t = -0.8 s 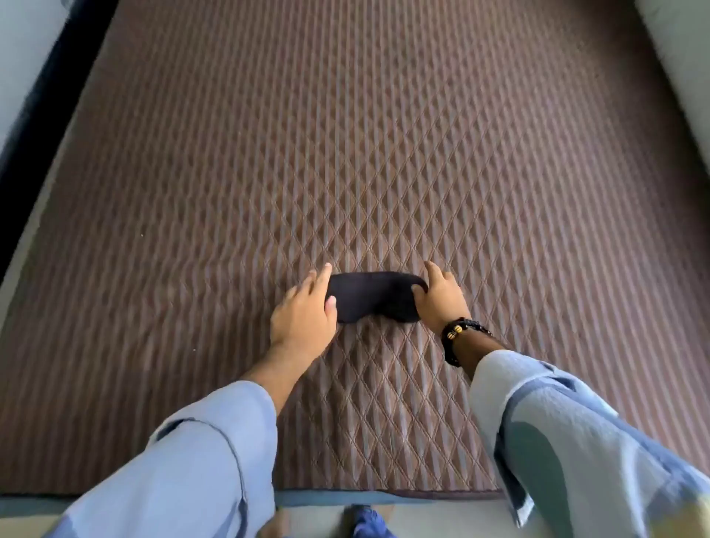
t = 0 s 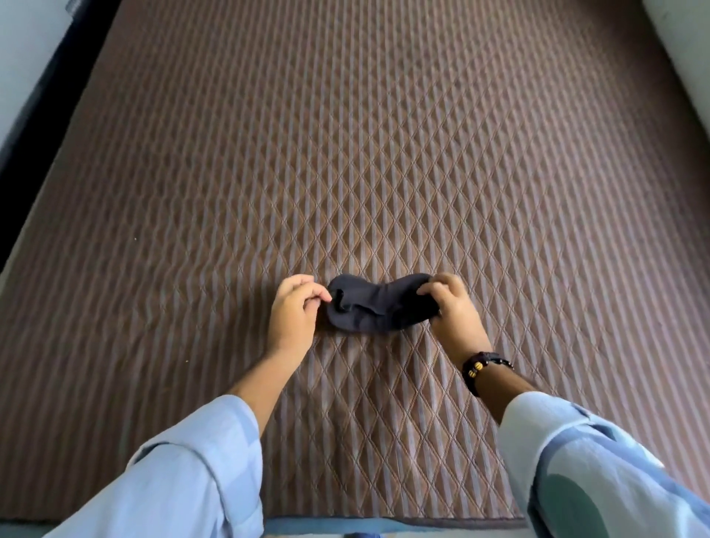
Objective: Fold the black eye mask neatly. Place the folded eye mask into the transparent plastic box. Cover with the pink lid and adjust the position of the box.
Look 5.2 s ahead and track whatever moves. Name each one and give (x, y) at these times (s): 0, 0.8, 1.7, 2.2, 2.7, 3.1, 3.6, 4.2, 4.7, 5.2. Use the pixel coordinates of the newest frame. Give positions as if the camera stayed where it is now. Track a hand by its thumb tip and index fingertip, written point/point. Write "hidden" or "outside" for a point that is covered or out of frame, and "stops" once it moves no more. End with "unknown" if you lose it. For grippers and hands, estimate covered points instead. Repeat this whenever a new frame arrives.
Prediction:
black eye mask: (380, 305) (375, 304) (433, 297) outside hidden hidden hidden hidden hidden hidden
left hand: (305, 307)/(324, 303) (324, 297)/(318, 295) (418, 310)/(398, 306) outside unknown
right hand: (443, 313)/(423, 293) (433, 311)/(447, 296) (445, 325)/(444, 320) unknown

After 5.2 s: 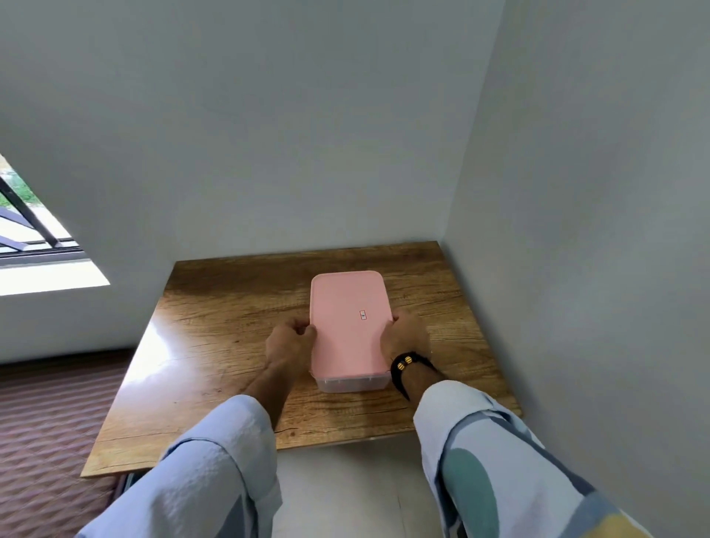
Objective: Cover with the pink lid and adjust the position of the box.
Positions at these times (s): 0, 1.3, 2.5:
left hand: (310, 324)/(310, 321) (312, 300)/(309, 282) (310, 273)/(310, 275)
right hand: (395, 319)/(393, 317) (380, 283)/(379, 288) (374, 276)/(379, 283)

